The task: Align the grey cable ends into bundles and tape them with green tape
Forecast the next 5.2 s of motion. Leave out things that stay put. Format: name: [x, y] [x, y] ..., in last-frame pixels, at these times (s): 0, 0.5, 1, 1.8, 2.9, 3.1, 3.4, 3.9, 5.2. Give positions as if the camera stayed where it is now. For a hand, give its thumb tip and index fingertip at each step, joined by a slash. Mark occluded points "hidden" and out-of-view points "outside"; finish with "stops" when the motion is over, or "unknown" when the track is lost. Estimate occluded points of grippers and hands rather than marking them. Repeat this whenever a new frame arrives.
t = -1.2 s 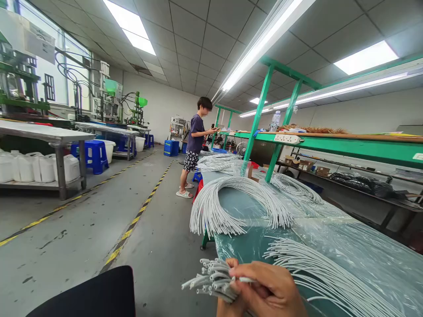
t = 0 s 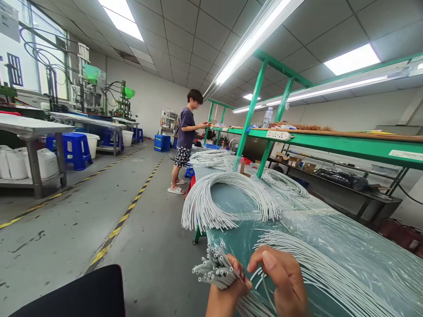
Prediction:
grey cable bundle: [217, 269] [218, 268] [220, 264] [219, 261] [218, 265] [218, 267] [224, 268] hidden [219, 277]
grey cable bundle: [263, 276] [264, 269] [259, 285] [268, 289] [268, 283] [275, 285] [281, 286] [303, 275] [298, 306]
left hand: [250, 280]/[236, 274] [252, 276]/[237, 276] [248, 271]/[238, 275] [252, 270]/[243, 278] [248, 268]/[238, 260] [249, 274]/[239, 260] [250, 268]/[240, 273] unknown
right hand: [266, 252]/[253, 280] [249, 260]/[242, 266] [236, 278]/[233, 272] [231, 279]/[231, 273] [239, 281]/[241, 282] [239, 276]/[240, 275] [239, 275]/[240, 263] [276, 253]/[265, 253] [261, 281]/[256, 281]

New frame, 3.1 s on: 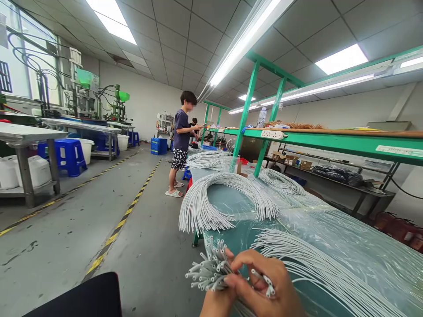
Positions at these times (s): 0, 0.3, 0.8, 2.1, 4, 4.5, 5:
grey cable bundle: [211, 269] [217, 270] hidden [213, 279] hidden [213, 284] [211, 292]
grey cable bundle: [266, 284] [271, 284] [291, 272] [285, 303] [274, 311] [293, 301] [281, 300]
left hand: [244, 274]/[234, 261] [245, 268]/[236, 273] unknown
right hand: [231, 276]/[232, 276] [230, 275]/[231, 264] [265, 252]/[256, 252] [250, 280]/[245, 280] [229, 306]/[225, 291] [255, 282]/[263, 300] [245, 279]/[241, 285]

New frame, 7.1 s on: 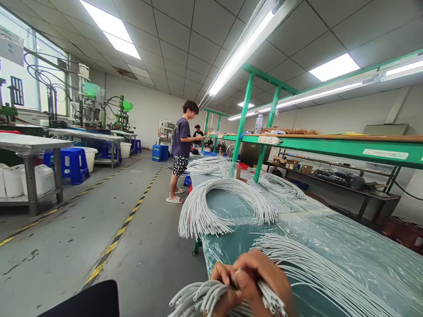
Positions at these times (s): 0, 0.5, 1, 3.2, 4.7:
grey cable bundle: [272, 300] [262, 303] [289, 273] [322, 274] [267, 305]
right hand: [238, 274]/[233, 279] [226, 297]/[217, 287] [269, 249]/[269, 276] [309, 242]/[297, 259] [236, 297]/[224, 289]

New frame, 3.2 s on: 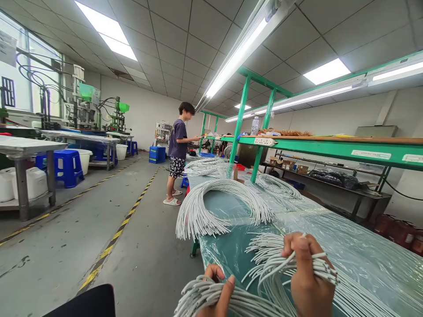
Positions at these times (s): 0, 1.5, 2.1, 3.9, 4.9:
grey cable bundle: hidden [211, 283] [210, 286] [200, 294] [198, 292]
grey cable bundle: [311, 267] [260, 298] [273, 285] [296, 287] [279, 280]
right hand: [299, 237]/[288, 255] [231, 292]/[220, 284] [250, 260]/[251, 276] [266, 253]/[266, 223] [255, 254]/[252, 267]

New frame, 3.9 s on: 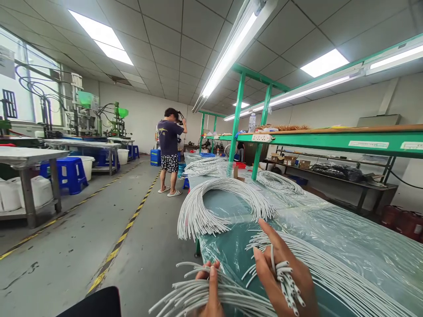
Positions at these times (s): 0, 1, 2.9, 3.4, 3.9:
grey cable bundle: [198, 294] [193, 292] [202, 275] [199, 282] [196, 289]
grey cable bundle: [287, 284] [273, 277] [276, 281] [302, 269] [301, 264]
left hand: [210, 267]/[210, 264] [221, 265]/[222, 261] [237, 280]/[234, 282] unknown
right hand: [258, 251]/[257, 220] [248, 252]/[246, 265] [240, 270]/[244, 279] [279, 242]/[274, 265] [285, 235]/[277, 255]

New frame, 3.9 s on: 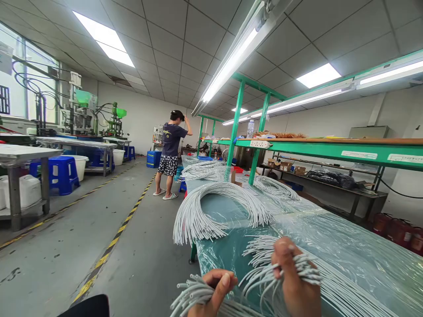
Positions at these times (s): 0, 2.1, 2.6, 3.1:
grey cable bundle: [195, 294] hidden hidden [200, 301]
grey cable bundle: [299, 269] [287, 272] [291, 271] [291, 268]
right hand: [284, 240]/[276, 260] [261, 249]/[267, 277] [272, 245]/[268, 272] [270, 244]/[266, 269]

